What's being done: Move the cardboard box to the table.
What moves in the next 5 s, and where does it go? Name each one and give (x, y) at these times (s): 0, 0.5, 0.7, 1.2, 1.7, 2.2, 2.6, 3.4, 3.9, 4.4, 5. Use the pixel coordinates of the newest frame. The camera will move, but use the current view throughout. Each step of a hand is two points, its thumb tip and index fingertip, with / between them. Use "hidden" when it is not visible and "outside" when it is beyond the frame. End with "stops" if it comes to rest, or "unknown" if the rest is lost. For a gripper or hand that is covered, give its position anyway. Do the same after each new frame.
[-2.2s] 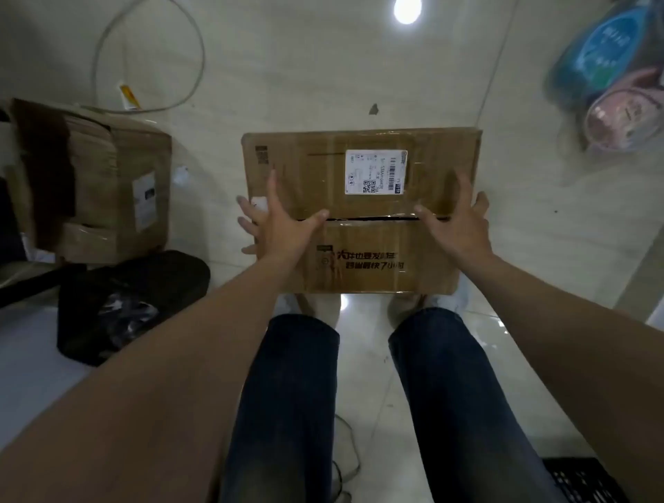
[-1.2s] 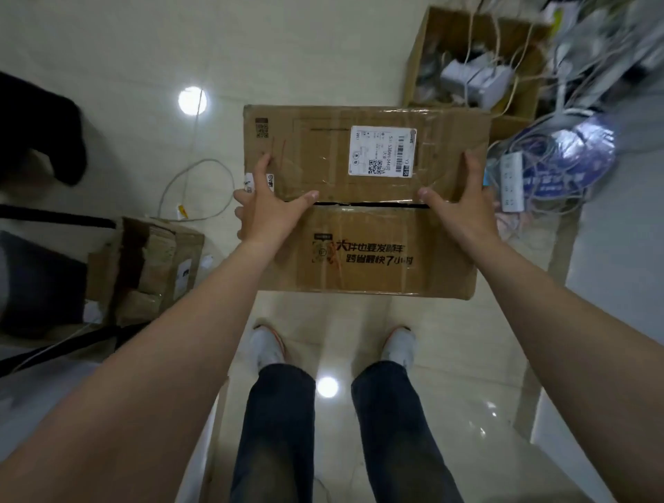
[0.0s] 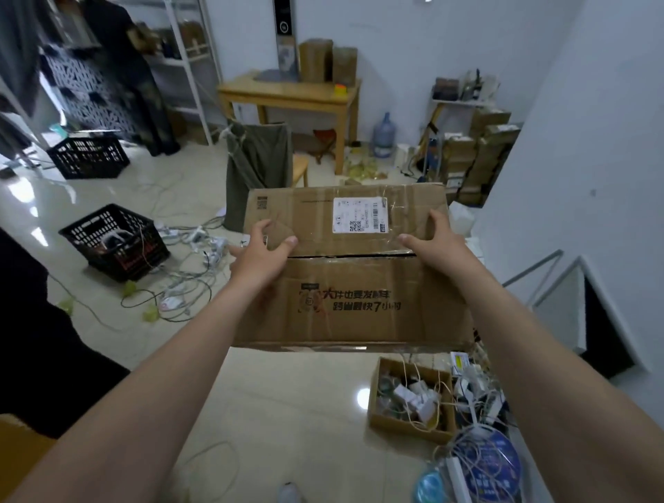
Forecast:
cardboard box with white shipping label and printed text: (351, 263) (315, 191) (322, 180) (346, 143) (340, 123) (341, 101) (360, 95) (351, 81) (332, 66) (315, 58) (304, 62)
left hand: (295, 235)/(268, 221) (278, 161)/(253, 146) (293, 155)/(270, 139) (323, 124)/(308, 117) (322, 107)/(313, 101) (329, 84)/(322, 81) (348, 79)/(340, 77) (340, 68)/(332, 67) (321, 55)/(314, 54) (304, 46)/(298, 46) (294, 50)/(288, 50)
right hand: (399, 232)/(432, 209) (356, 166)/(385, 154) (358, 158)/(386, 150) (371, 122)/(390, 119) (358, 109)/(375, 108) (357, 92)/(374, 93) (374, 83)/(387, 85) (364, 69)/(372, 70) (343, 54)/(351, 56) (325, 44)/(332, 46) (314, 51)/(320, 52)

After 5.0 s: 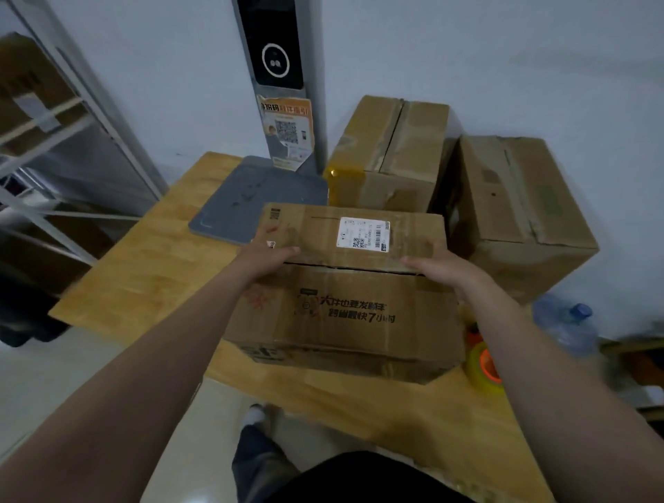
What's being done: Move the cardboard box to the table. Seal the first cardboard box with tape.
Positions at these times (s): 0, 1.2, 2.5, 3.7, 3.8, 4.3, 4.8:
cardboard box with white shipping label and printed text: (348, 286) (386, 314) (369, 296) (372, 304) stops
blue and orange tape dispenser with yellowish roll: (485, 365) (485, 365) (489, 358) (500, 290) (480, 274) (400, 233) (382, 231)
left hand: (300, 246)/(276, 226) (349, 281)/(334, 265) (444, 286)/(438, 261) (448, 245)/(448, 259) (437, 232)/(441, 249) (359, 183)/(365, 205) (334, 195)/(339, 216)
right hand: (401, 257)/(428, 239) (433, 292)/(465, 285) (483, 333)/(500, 336) (521, 299)/(533, 276) (499, 284)/(507, 257) (409, 236)/(414, 208) (392, 230)/(398, 199)

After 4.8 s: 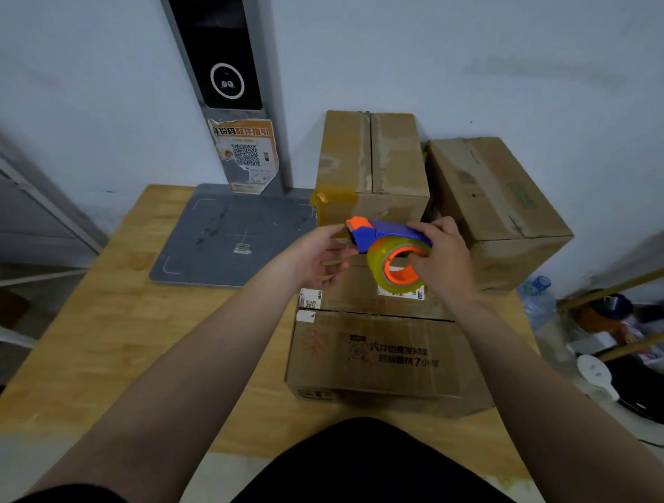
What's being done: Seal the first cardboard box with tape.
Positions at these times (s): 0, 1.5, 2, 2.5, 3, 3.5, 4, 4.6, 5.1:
blue and orange tape dispenser with yellowish roll: (392, 254) (430, 287) (396, 300) (386, 302) (384, 302) (388, 304) (396, 300) (456, 308) (455, 306)
left hand: (348, 230)/(356, 250) (308, 272)/(306, 277) (268, 295)/(274, 301) (278, 303)/(280, 309) (291, 318)/(284, 320) (298, 295)/(305, 299) (298, 294)/(301, 300) (302, 294)/(301, 314) (341, 321)/(312, 298)
right hand: (412, 255)/(412, 222) (451, 295)/(430, 260) (412, 307)/(399, 276) (410, 313)/(394, 281) (409, 313)/(394, 281) (415, 316)/(397, 279) (417, 308)/(398, 275) (473, 314)/(455, 281) (467, 309)/(451, 276)

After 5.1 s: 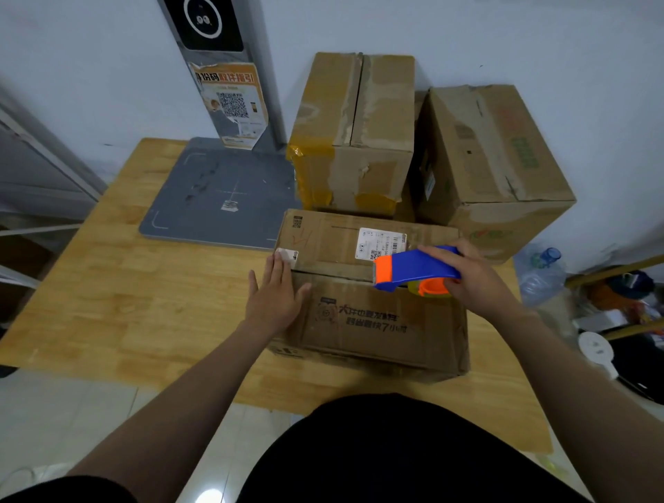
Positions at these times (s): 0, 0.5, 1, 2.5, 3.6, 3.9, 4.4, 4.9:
cardboard box with white shipping label and printed text: (368, 292) (363, 291) (354, 295) (352, 295) (356, 294) stops
blue and orange tape dispenser with yellowish roll: (418, 271) (404, 272) (395, 278) (410, 282) (458, 286) (456, 287) (458, 287) (461, 288)
left hand: (307, 281)/(282, 257) (310, 286)/(278, 259) (326, 295)/(294, 262) (356, 298)/(348, 272) (380, 306)/(355, 275) (399, 315)/(375, 280) (416, 319)/(392, 283) (456, 338)/(394, 286)
right hand: (438, 275)/(423, 239) (422, 276)/(407, 241) (409, 283)/(397, 248) (432, 291)/(421, 248) (473, 291)/(462, 261) (469, 290)/(457, 260) (478, 293)/(461, 260) (488, 297)/(468, 260)

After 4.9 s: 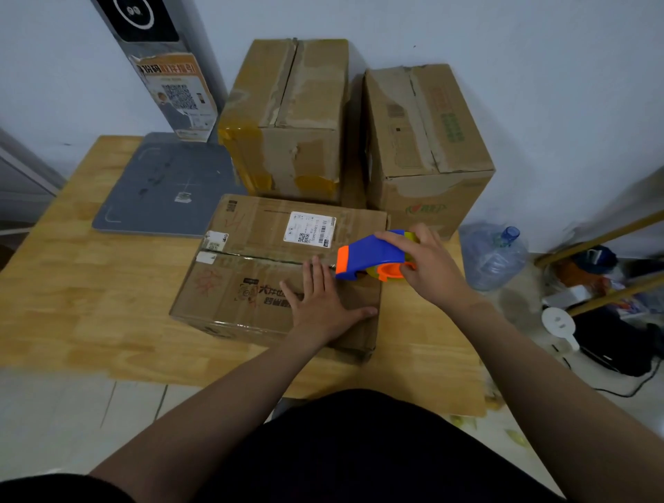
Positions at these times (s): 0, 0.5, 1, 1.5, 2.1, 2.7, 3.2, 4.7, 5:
cardboard box with white shipping label and printed text: (285, 272) (285, 273) (289, 268) (293, 268) (287, 272) (207, 275) (196, 271) (198, 267) (202, 266)
blue and orange tape dispenser with yellowish roll: (377, 256) (377, 255) (386, 261) (434, 270) (424, 271) (332, 269) (321, 264) (336, 267) (340, 273)
left hand: (375, 305)/(322, 260) (384, 305)/(321, 263) (383, 305)/(325, 260) (384, 306)/(345, 257) (383, 308)/(347, 265) (295, 300)/(269, 265) (286, 296)/(267, 254) (289, 284)/(307, 262) (285, 289)/(310, 268)
right hand: (403, 264)/(379, 229) (406, 260)/(383, 227) (411, 274)/(396, 236) (463, 282)/(448, 245) (449, 276)/(436, 245) (361, 281)/(343, 245) (353, 274)/(331, 237) (357, 264)/(338, 238) (363, 264)/(342, 240)

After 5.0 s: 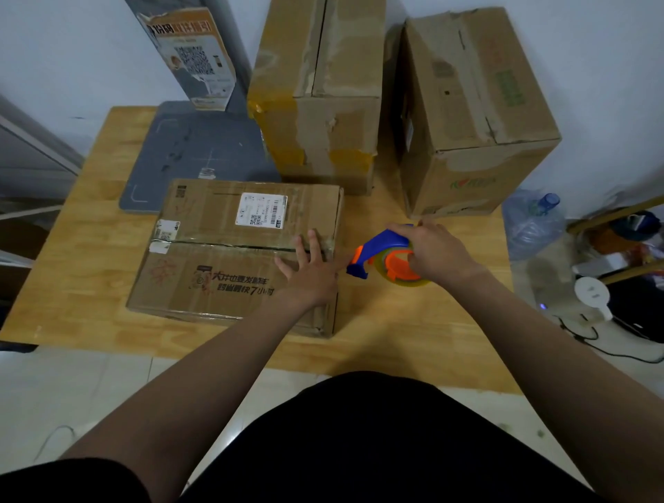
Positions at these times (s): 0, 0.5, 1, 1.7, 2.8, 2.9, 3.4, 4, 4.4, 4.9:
cardboard box with white shipping label and printed text: (243, 253) (249, 249) (249, 252) (234, 255) (242, 254) (243, 255) (245, 256) (237, 274) (254, 305) (308, 309)
blue and orange tape dispenser with yellowish roll: (388, 258) (410, 286) (408, 274) (427, 270) stops
left hand: (329, 274)/(352, 251) (326, 275)/(350, 231) (335, 261)/(328, 218) (227, 267)/(238, 247) (180, 245)/(159, 229) (183, 244)/(157, 230) (189, 239)/(152, 228) (236, 301)/(234, 271) (331, 391)/(301, 326) (288, 395)/(303, 335)
right hand: (413, 249)/(388, 222) (432, 279)/(417, 256) (396, 271)/(405, 245) (234, 269)/(242, 250) (300, 241)/(335, 243) (297, 236)/(339, 238) (301, 231)/(342, 231) (302, 262)/(338, 254) (329, 320)/(356, 294) (332, 367)/(351, 351)

